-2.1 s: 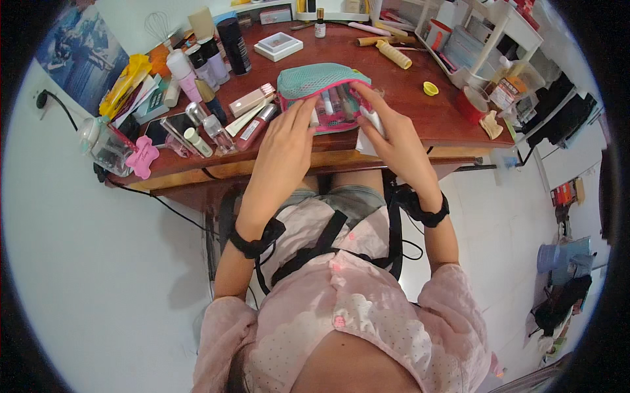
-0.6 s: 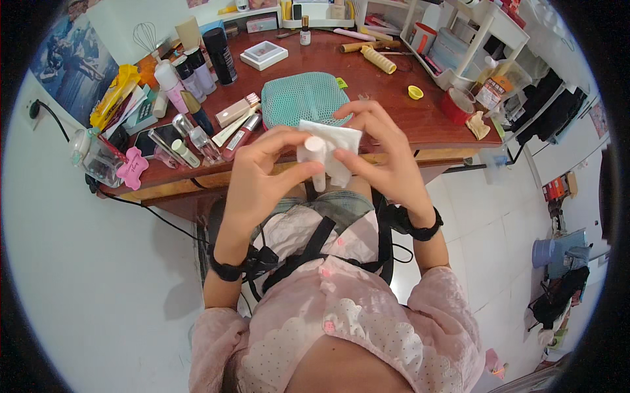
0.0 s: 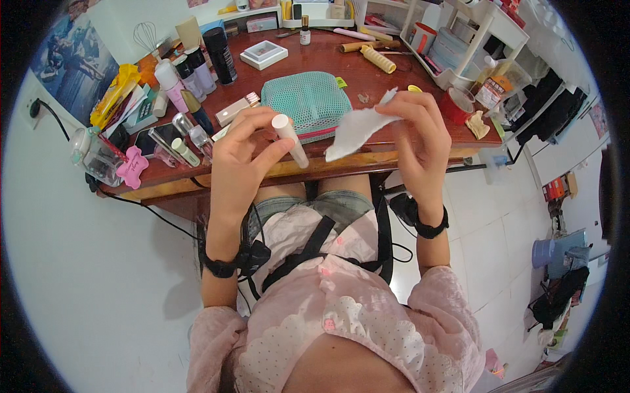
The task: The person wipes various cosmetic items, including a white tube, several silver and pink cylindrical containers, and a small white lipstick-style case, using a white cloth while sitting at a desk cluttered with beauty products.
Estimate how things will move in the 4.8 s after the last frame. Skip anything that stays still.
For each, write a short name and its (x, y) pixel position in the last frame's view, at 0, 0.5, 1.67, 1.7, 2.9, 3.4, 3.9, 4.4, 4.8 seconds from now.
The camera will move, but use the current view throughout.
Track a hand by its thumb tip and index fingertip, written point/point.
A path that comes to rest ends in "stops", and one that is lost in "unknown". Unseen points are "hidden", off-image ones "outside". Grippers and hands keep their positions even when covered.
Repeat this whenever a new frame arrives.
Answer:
pale cosmetic tube with white cap: (291, 140) (328, 158) (339, 152) (338, 152) (347, 157) (342, 165) hidden hidden hidden
white cloth: (359, 128) (340, 163) (326, 159) (325, 160) (333, 174) (331, 172) (328, 172) (330, 163) (333, 169)
left hand: (292, 142)/(287, 116) (330, 161)/(324, 136) (338, 173)/(315, 118) (338, 172)/(316, 123) (326, 176)/(326, 160) (330, 190)/(327, 163) (321, 179)/(322, 164) (318, 170)/(322, 155) (330, 172)/(324, 158)
right hand: (394, 122)/(385, 108) (342, 144)/(344, 128) (338, 143)/(331, 130) (338, 144)/(332, 130) (342, 162)/(335, 150) (333, 173)/(331, 151) (341, 157)/(335, 149) (340, 158)/(327, 145) (343, 159)/(333, 145)

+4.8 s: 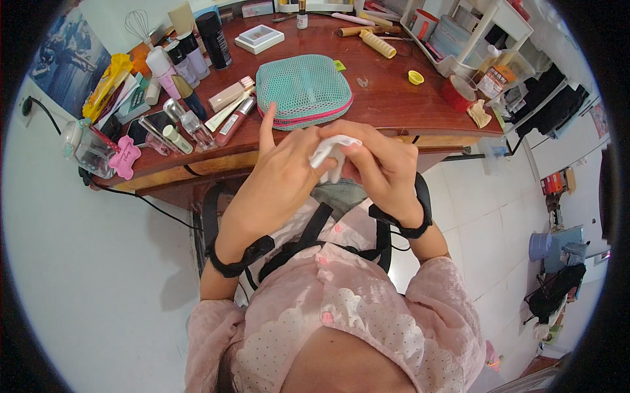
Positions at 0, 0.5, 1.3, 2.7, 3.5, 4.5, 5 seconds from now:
pale cosmetic tube with white cap: hidden hidden hidden (321, 144) (313, 148) (308, 142) (306, 146)
white cloth: (332, 154) (344, 170) (328, 180) (289, 144) (320, 127) (329, 154) (313, 163)
left hand: (328, 157)/(322, 143) (315, 163)/(327, 144) (315, 165)/(319, 147) (283, 148)/(299, 124) (286, 155)/(282, 141) (277, 137)/(272, 118) (309, 146)/(304, 131)
right hand: (343, 144)/(331, 128) (343, 153)/(331, 155) (334, 159)/(330, 162) (322, 155)/(315, 126) (314, 157)/(308, 124) (331, 166)/(320, 120) (317, 167)/(319, 139)

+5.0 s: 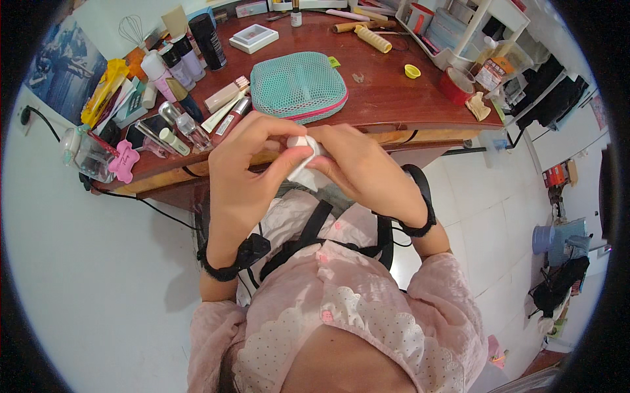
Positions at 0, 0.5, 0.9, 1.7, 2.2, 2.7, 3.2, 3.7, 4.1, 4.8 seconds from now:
pale cosmetic tube with white cap: (299, 143) (298, 137) (305, 146) (300, 127) (301, 131) (278, 129) (281, 132) (277, 124) (290, 131) (291, 129)
white cloth: (307, 160) (309, 141) (319, 151) (324, 130) (325, 131) (317, 141) (328, 158) (330, 169) (343, 185) (335, 194)
left hand: (302, 144)/(296, 129) (291, 133)/(285, 124) (297, 146)/(298, 130) (283, 133)/(271, 118) (296, 140)/(284, 105) (268, 128)/(266, 115) (281, 141)/(292, 108) (265, 128)/(283, 103) (275, 128)/(295, 107) (273, 124)/(295, 108)
right hand: (312, 164)/(312, 136) (314, 159)/(318, 137) (313, 165)/(320, 144) (325, 141)/(329, 124) (331, 138)/(330, 116) (311, 159)/(315, 127) (329, 150)/(316, 129) (337, 162)/(323, 128) (339, 180)/(323, 157) (343, 178)/(332, 168)

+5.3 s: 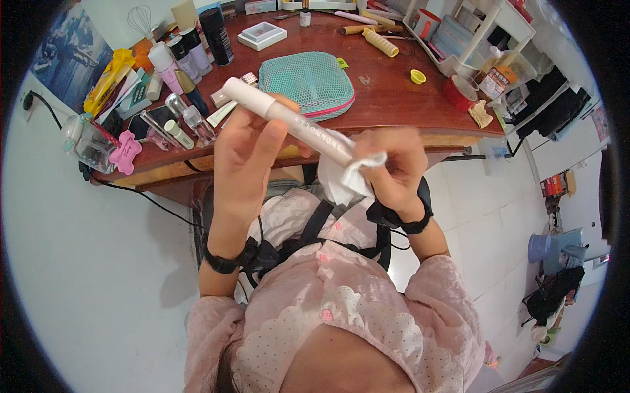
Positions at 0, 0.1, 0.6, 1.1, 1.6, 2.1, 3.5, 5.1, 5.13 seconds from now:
pale cosmetic tube with white cap: (290, 119) (281, 118) (275, 123) (300, 146) (314, 159) (323, 165) (319, 161) (347, 170) (347, 170)
white cloth: (346, 175) (349, 155) (325, 174) (364, 156) (356, 159) (362, 161) (381, 161) (377, 156) (377, 156)
left hand: (278, 118)/(290, 103) (281, 123)/(281, 106) (278, 108)/(282, 83) (297, 135)/(317, 123) (318, 155)/(334, 152) (321, 157)/(346, 146) (336, 160)/(342, 144) (348, 173)/(352, 135) (349, 174)/(351, 133)
right hand: (355, 161)/(355, 148) (353, 147)/(362, 123) (326, 161)/(330, 144) (362, 145)/(347, 120) (342, 158)/(331, 121) (343, 155)/(330, 121) (355, 159)/(355, 126) (356, 165)/(339, 130) (356, 166)/(339, 132)

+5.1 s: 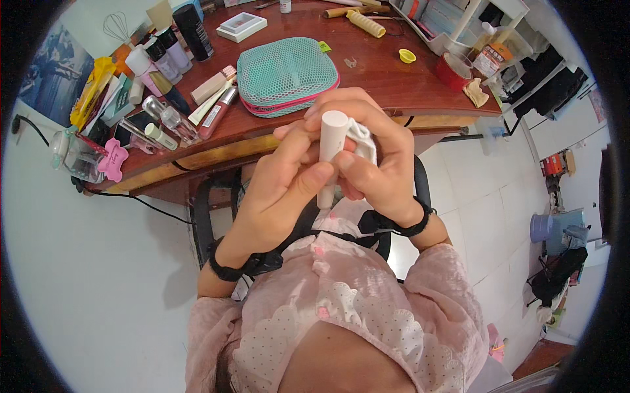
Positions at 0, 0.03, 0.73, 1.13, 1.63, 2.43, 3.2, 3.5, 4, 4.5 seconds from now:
left hand: (330, 165)/(334, 121) (331, 165)/(333, 120) (330, 163)/(338, 128) (333, 167)/(336, 120) (329, 165)/(338, 133) (331, 164)/(333, 123) (334, 166)/(325, 110) (332, 164)/(320, 105) (330, 166)/(317, 104) (330, 166)/(315, 105)

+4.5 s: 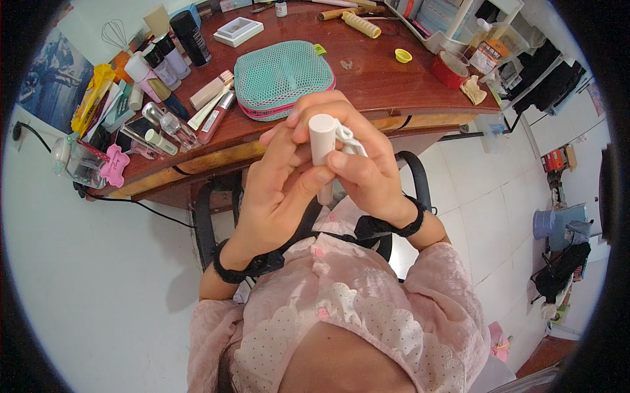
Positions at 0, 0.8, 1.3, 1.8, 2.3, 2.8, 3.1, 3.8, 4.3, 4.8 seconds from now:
pale cosmetic tube with white cap: (323, 161) (322, 163) (323, 162) (324, 164) (323, 165) (322, 167) (322, 166) (321, 165) (322, 165) (318, 177)
white cloth: (351, 142) (352, 142) (353, 143) (354, 145) (354, 147) (353, 148) (352, 147) (352, 148) (354, 147) (382, 145)
left hand: (325, 167)/(309, 107) (324, 169)/(315, 118) (324, 169)/(313, 112) (325, 169)/(308, 109) (322, 168)/(315, 120) (321, 172)/(310, 112) (319, 170)/(307, 112) (319, 171)/(310, 114) (320, 169)/(309, 111) (314, 169)/(332, 139)

